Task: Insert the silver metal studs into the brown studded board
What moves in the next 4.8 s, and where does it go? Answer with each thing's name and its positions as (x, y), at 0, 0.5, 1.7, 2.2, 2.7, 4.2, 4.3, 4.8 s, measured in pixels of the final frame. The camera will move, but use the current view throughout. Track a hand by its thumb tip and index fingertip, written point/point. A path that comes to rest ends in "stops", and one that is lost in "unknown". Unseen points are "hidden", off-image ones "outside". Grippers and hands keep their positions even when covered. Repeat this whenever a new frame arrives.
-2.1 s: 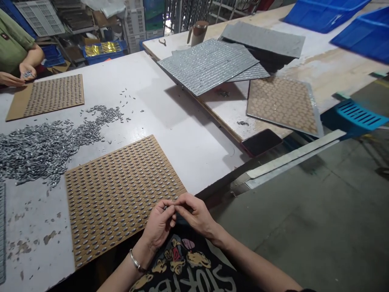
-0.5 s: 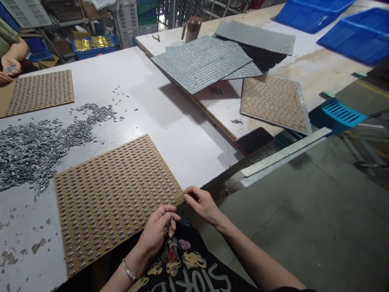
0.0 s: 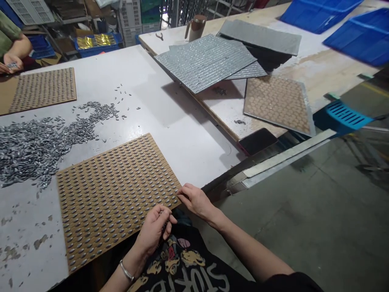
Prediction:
handful of silver metal studs: (164, 225) (171, 221) (158, 216) (157, 216) (157, 216) (139, 182) (139, 185) (140, 180)
left hand: (169, 208)/(170, 214) (175, 210)/(174, 214) (167, 210)/(165, 211) (167, 209)/(165, 211) (166, 211)/(165, 207) (142, 175)/(141, 171) (143, 173)/(142, 170) (144, 169)/(143, 169)
right hand: (180, 194)/(178, 197) (181, 215)/(179, 214) (183, 197)/(184, 200) (178, 189)/(179, 192) (175, 200)/(175, 201) (148, 133)/(145, 135) stops

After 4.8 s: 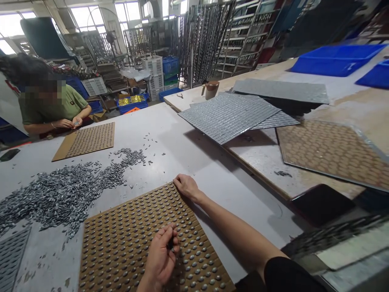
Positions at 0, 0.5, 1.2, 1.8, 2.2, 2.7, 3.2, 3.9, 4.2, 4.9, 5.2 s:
handful of silver metal studs: (170, 243) (166, 229) (169, 217) (171, 228) (170, 232) (171, 233) (171, 232) (178, 240) (178, 244) (171, 236) (169, 233)
left hand: (174, 228)/(173, 226) (171, 214)/(168, 215) (172, 204)/(171, 204) (174, 215)/(174, 215) (172, 218)/(173, 219) (173, 219)/(174, 219) (168, 213)/(173, 214) (179, 221)/(182, 224) (179, 226)/(179, 231) (173, 219)/(171, 223) (174, 219)/(171, 219)
right hand: (175, 179)/(176, 183) (179, 180)/(179, 182) (178, 184)/(179, 188) (177, 182)/(178, 185) (180, 178)/(179, 182) (178, 180)/(178, 183) (179, 188)/(177, 191) (182, 227)/(182, 230) (182, 230)/(181, 231) (179, 187)/(179, 189) (180, 187)/(180, 183)

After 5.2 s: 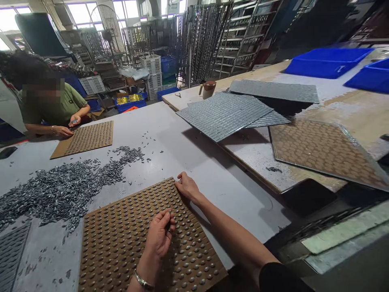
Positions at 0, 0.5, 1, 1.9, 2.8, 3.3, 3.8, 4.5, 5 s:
handful of silver metal studs: (167, 226) (174, 223) (168, 226) (166, 229) (166, 232) (167, 232) (180, 243) (178, 241) (174, 237)
left hand: (172, 213)/(169, 213) (176, 209)/(175, 210) (171, 213)/(170, 214) (168, 215)/(168, 216) (168, 217)/(167, 218) (169, 218)/(168, 218) (178, 222)/(180, 223) (178, 223)/(181, 226) (177, 225)/(175, 222)
right hand: (177, 183)/(178, 180) (176, 207)/(177, 209) (178, 185)/(178, 188) (172, 185)/(171, 186) (174, 188)/(172, 189) (175, 191)/(174, 192) (179, 243)/(179, 247) (183, 229)/(180, 230) (185, 203)/(181, 204)

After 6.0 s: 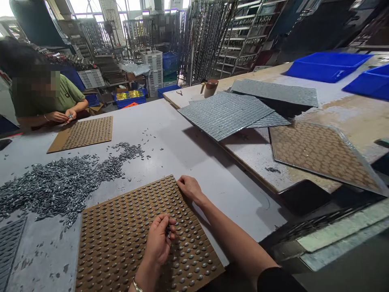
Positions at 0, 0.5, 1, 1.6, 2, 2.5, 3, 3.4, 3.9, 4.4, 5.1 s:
handful of silver metal studs: (168, 230) (175, 228) (173, 227) (172, 227) (169, 226) (168, 221) (176, 224) (172, 223) (172, 226) (178, 231) (171, 230)
left hand: (170, 216)/(168, 217) (178, 215)/(176, 214) (175, 213)/(173, 213) (172, 216)/(171, 214) (170, 207)/(171, 212) (172, 210)/(169, 209) (182, 212)/(178, 209) (173, 208)/(172, 211) (176, 213)/(173, 213) (183, 214)/(181, 216) (174, 211)/(173, 215)
right hand: (179, 182)/(178, 185) (179, 214)/(178, 216) (182, 187)/(181, 191) (185, 187)/(184, 188) (179, 188)/(180, 192) (179, 187)/(180, 185) (180, 209)/(179, 212) (183, 191)/(182, 195) (182, 191)/(182, 194) (183, 213)/(181, 214) (183, 195)/(182, 198)

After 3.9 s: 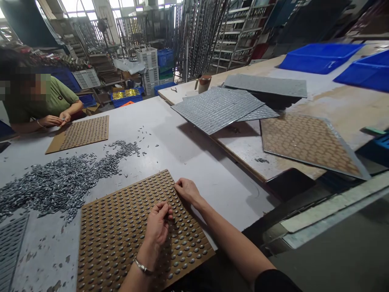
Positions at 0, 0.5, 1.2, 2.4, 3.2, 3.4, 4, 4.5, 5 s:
handful of silver metal studs: (166, 217) (171, 221) (165, 221) (168, 222) (170, 221) (168, 222) (168, 223) (175, 230) (177, 229)
left hand: (169, 204)/(167, 204) (175, 205)/(174, 207) (167, 203)/(167, 207) (173, 207)/(169, 208) (172, 207)/(171, 207) (169, 210)/(169, 208) (171, 212)/(168, 209) (180, 218)/(177, 212) (181, 225)/(179, 217)
right hand: (177, 185)/(176, 188) (175, 204)/(174, 205) (177, 189)/(177, 191) (178, 188)/(177, 189) (182, 194)/(183, 196) (184, 189)/(184, 190) (181, 191)/(179, 192) (179, 218)/(177, 219) (189, 203)/(188, 204)

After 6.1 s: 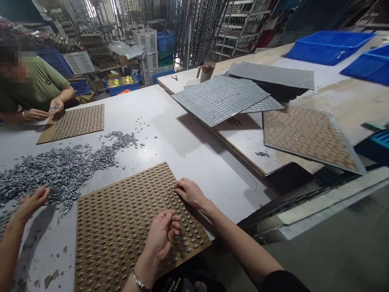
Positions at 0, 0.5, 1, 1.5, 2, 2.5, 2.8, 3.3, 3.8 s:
handful of silver metal studs: (170, 226) (170, 227) (177, 225) (170, 225) (168, 225) (165, 230) (165, 233) stops
left hand: (173, 212)/(173, 213) (174, 212)/(174, 212) (181, 212)/(178, 214) (175, 210)/(172, 208) (174, 212)/(170, 210) (171, 216)/(168, 213) (170, 219)/(166, 216) stops
right hand: (176, 189)/(175, 190) (177, 190)/(176, 191) (182, 214)/(181, 215) (185, 195)/(183, 196) (184, 191)/(181, 191) (182, 191)/(181, 191) (177, 192)/(177, 194) (178, 192)/(176, 194) (181, 190)/(181, 192)

